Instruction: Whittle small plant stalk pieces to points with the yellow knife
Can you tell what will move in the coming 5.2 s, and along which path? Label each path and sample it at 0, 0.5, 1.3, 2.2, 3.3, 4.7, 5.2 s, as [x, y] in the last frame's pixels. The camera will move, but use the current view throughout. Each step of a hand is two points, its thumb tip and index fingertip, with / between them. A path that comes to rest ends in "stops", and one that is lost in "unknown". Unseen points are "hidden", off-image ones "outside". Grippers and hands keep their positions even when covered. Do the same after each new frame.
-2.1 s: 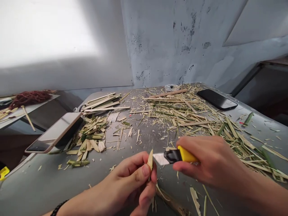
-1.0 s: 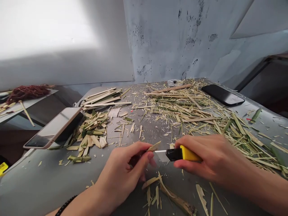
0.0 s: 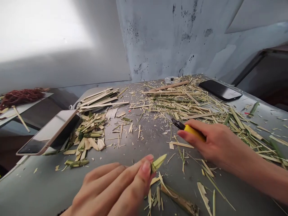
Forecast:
yellow utility knife: [191, 131] [188, 140] [185, 152] [202, 113] [197, 129] [198, 158] [195, 157]
pointed green-backed stalk piece: [158, 163] [152, 158] [150, 151] [163, 179] [161, 173] [167, 173] [165, 170]
left hand: [132, 186]/[143, 168] [141, 191]/[139, 163] [151, 148]/[150, 161] [174, 185]/[169, 203] [160, 169]/[165, 189] [167, 173]/[169, 187] [169, 176]/[168, 189]
right hand: [177, 134]/[197, 144] [179, 149]/[193, 153] [181, 165]/[181, 152] [191, 113]/[211, 124] [187, 139]/[198, 138] [174, 168]/[175, 165] [175, 164]/[173, 163]

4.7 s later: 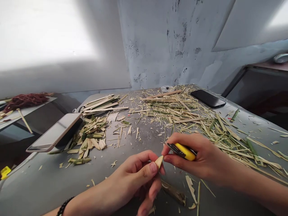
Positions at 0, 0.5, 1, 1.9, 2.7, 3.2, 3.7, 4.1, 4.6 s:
yellow utility knife: [183, 151] [180, 149] [182, 151] [181, 143] [183, 145] [182, 144] [183, 149] [180, 148] [179, 157]
pointed green-backed stalk piece: [158, 163] [157, 160] [159, 161] [159, 161] [150, 150] [157, 155] [157, 154] [160, 155] [157, 154]
left hand: [158, 162]/[160, 174] [160, 163]/[159, 175] [161, 163]/[164, 173] [162, 164]/[158, 166] [151, 149]/[159, 161] [158, 153]/[167, 166] [158, 153]/[164, 164] [160, 157]/[167, 166] [159, 153]/[163, 167]
right hand: [165, 159]/[166, 157] [165, 156]/[164, 156] [167, 157]/[170, 160] [164, 152]/[168, 156] [165, 148]/[161, 141] [165, 149]/[168, 149] [167, 154]/[170, 157] [162, 156]/[168, 157] [166, 163]/[168, 163]

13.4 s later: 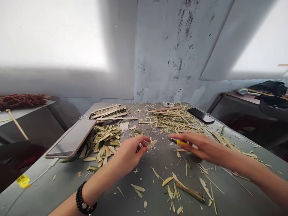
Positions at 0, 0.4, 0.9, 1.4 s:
yellow utility knife: [185, 145] [189, 127] [208, 125] [207, 141]
flat pale stalk piece: [152, 145] [156, 149] [161, 147] [165, 146]
left hand: [147, 148]/[151, 145] [150, 153]/[154, 155] [156, 158]/[160, 152] [168, 169]/[164, 152]
right hand: [182, 146]/[171, 137] [189, 115]/[182, 112] [187, 118]/[184, 119] [177, 135]/[175, 130]

